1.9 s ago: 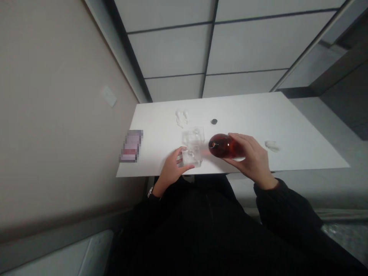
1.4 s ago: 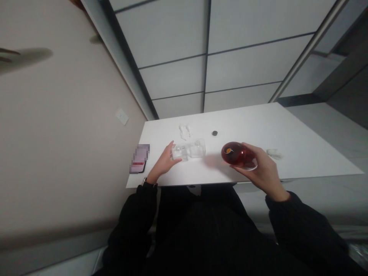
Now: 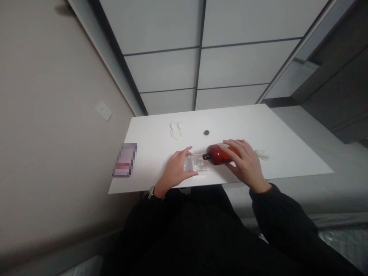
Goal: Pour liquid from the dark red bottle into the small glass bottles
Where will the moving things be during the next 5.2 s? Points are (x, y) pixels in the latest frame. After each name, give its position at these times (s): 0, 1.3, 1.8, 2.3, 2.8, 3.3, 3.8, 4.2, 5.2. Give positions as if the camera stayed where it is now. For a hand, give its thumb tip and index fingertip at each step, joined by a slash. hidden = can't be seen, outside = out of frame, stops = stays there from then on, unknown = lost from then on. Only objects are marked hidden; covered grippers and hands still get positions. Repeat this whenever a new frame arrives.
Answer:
dark red bottle: (223, 153) (225, 151) (226, 150) (227, 149) stops
left hand: (197, 174)/(194, 147) (197, 174)/(194, 148) (197, 173)/(194, 149) (197, 173)/(196, 159) (197, 174)/(194, 163) (196, 173)/(192, 159) stops
right hand: (227, 157)/(218, 145) (226, 154)/(216, 144) (227, 154)/(217, 144) (228, 153)/(218, 143) (228, 153)/(217, 143) (230, 153)/(217, 143) (230, 152)/(218, 143) (231, 152)/(217, 143) (233, 150)/(216, 144)

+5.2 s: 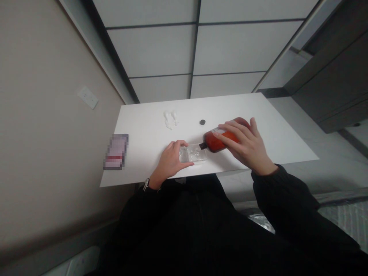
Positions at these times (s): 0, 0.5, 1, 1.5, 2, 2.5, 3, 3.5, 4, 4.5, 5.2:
dark red bottle: (225, 136) (225, 135) (224, 134) (223, 134) (219, 135) (217, 134) (213, 134) (211, 133) (223, 142) (215, 146) (206, 138)
pair of small square glass bottles in a clear holder: (193, 153) (193, 153) (193, 153) (193, 153) (192, 153) (188, 158) (188, 158) (188, 158) (188, 158) (192, 152) (179, 145)
left hand: (192, 163)/(187, 148) (192, 164)/(187, 147) (191, 164)/(187, 147) (192, 164)/(187, 147) (195, 166)/(188, 145) (157, 161)/(158, 145) (157, 160)/(157, 146) (160, 159)/(158, 145) (165, 161)/(160, 145) (193, 162)/(190, 136) (180, 146)/(171, 119)
right hand: (229, 139)/(213, 133) (230, 138)/(212, 132) (231, 137)/(211, 133) (228, 138)/(209, 134) (225, 138)/(205, 136) (224, 135)/(200, 138) (220, 136)/(192, 140) (218, 135)/(192, 140) (218, 152)/(222, 132) (206, 156)/(216, 135) (214, 142)/(214, 126)

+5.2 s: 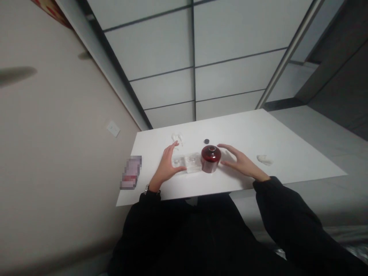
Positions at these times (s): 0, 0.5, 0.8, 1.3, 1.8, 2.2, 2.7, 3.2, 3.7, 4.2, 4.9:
black bottle cap: (206, 141) (209, 142) (220, 137) (210, 148) stops
white pump head with tube: (174, 138) (174, 138) (174, 138) (174, 138) (174, 138) (174, 138) (174, 138) (174, 138) (172, 136) (164, 145) (171, 161)
left hand: (186, 165)/(177, 141) (164, 147)/(164, 144) (166, 148)/(165, 144) (168, 149)/(167, 144) (169, 150)/(168, 145) (169, 150)/(168, 145) (170, 150)/(168, 145) (168, 146)/(165, 142) (172, 131)/(168, 132) (168, 148)/(163, 140) (178, 163)/(177, 154)
right hand: (219, 160)/(217, 144) (206, 143)/(206, 143) (217, 142)/(216, 135) (211, 149)/(207, 146) (211, 147)/(206, 145) (209, 148)/(211, 141) (208, 147)/(207, 144) (233, 145)/(241, 158) (240, 143)/(250, 157) (238, 142)/(250, 157) (235, 144)/(248, 157)

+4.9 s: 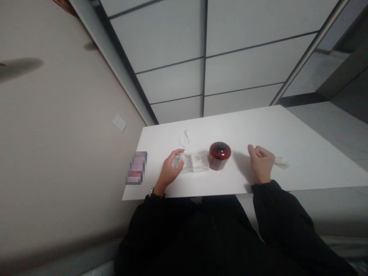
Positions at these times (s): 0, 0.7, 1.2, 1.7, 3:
white pump head with tube: (178, 159) (182, 157) (181, 152) (182, 154) (183, 157)
right hand: (248, 145)/(262, 159) (246, 143)/(261, 159) (245, 144)/(257, 159) (247, 145)/(259, 161) (241, 109)/(247, 123)

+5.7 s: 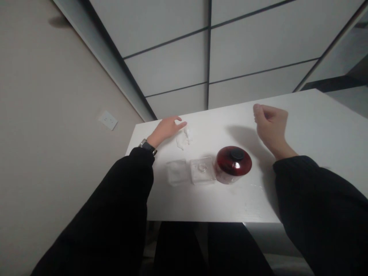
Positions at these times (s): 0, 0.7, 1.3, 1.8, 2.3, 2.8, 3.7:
white pump head with tube: (186, 133) (190, 142) (203, 163) stops
left hand: (185, 124)/(181, 123) (194, 150)/(190, 132) (204, 168)/(207, 163) (201, 168)/(216, 152) (201, 169)/(213, 146) (208, 173)/(213, 142) (206, 171)/(213, 140)
right hand: (251, 104)/(263, 122) (243, 109)/(261, 125) (240, 109)/(258, 125) (241, 110)/(258, 125) stops

